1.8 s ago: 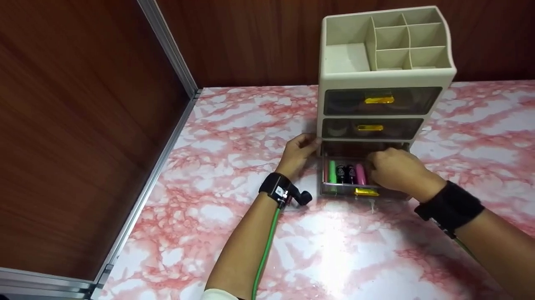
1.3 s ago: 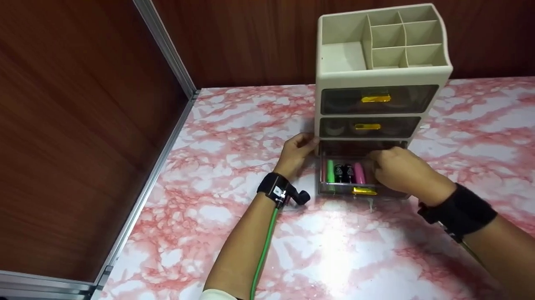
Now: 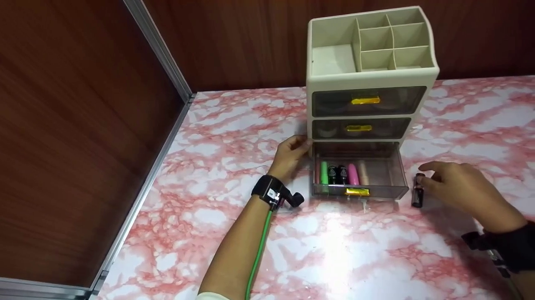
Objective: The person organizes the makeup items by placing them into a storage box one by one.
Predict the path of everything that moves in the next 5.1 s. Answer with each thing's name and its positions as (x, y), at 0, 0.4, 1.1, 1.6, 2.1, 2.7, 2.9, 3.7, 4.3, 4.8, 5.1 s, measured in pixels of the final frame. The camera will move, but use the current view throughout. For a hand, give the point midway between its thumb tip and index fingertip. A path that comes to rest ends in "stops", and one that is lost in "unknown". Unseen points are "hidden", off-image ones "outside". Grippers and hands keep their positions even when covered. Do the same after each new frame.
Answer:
black lipstick tube: (417, 191) (417, 190) (422, 190) (418, 178) (424, 167) (427, 170) (427, 170) (427, 159) (428, 159) (433, 176) (420, 171)
right hand: (421, 171) (421, 173) (417, 175) (417, 163) (427, 152) (423, 152) (424, 151) (424, 152) (425, 154) (423, 156) (416, 148)

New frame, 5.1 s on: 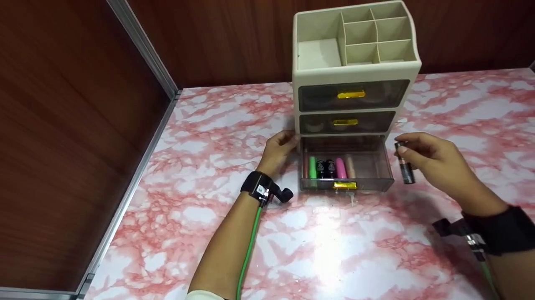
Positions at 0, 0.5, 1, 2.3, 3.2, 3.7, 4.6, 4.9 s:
black lipstick tube: (405, 163) (363, 153) (362, 158) (358, 162) (363, 163) stops
right hand: (400, 141) (364, 139) (362, 151) (358, 153) (360, 155) (364, 157) stops

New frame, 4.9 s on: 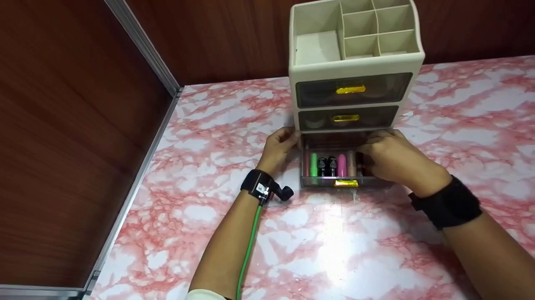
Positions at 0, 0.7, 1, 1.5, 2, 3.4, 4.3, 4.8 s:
clear plastic drawer with gold handle: (346, 167) (346, 167) (346, 167) (346, 167) (346, 167) (345, 150) (344, 143) (342, 141)
left hand: (304, 131) (303, 130) (293, 122) (291, 116) (301, 182) (304, 159) (305, 145) (303, 143)
right hand: (368, 155) (366, 152) (369, 149) (390, 134) (411, 174) (395, 156) (394, 144) (389, 140)

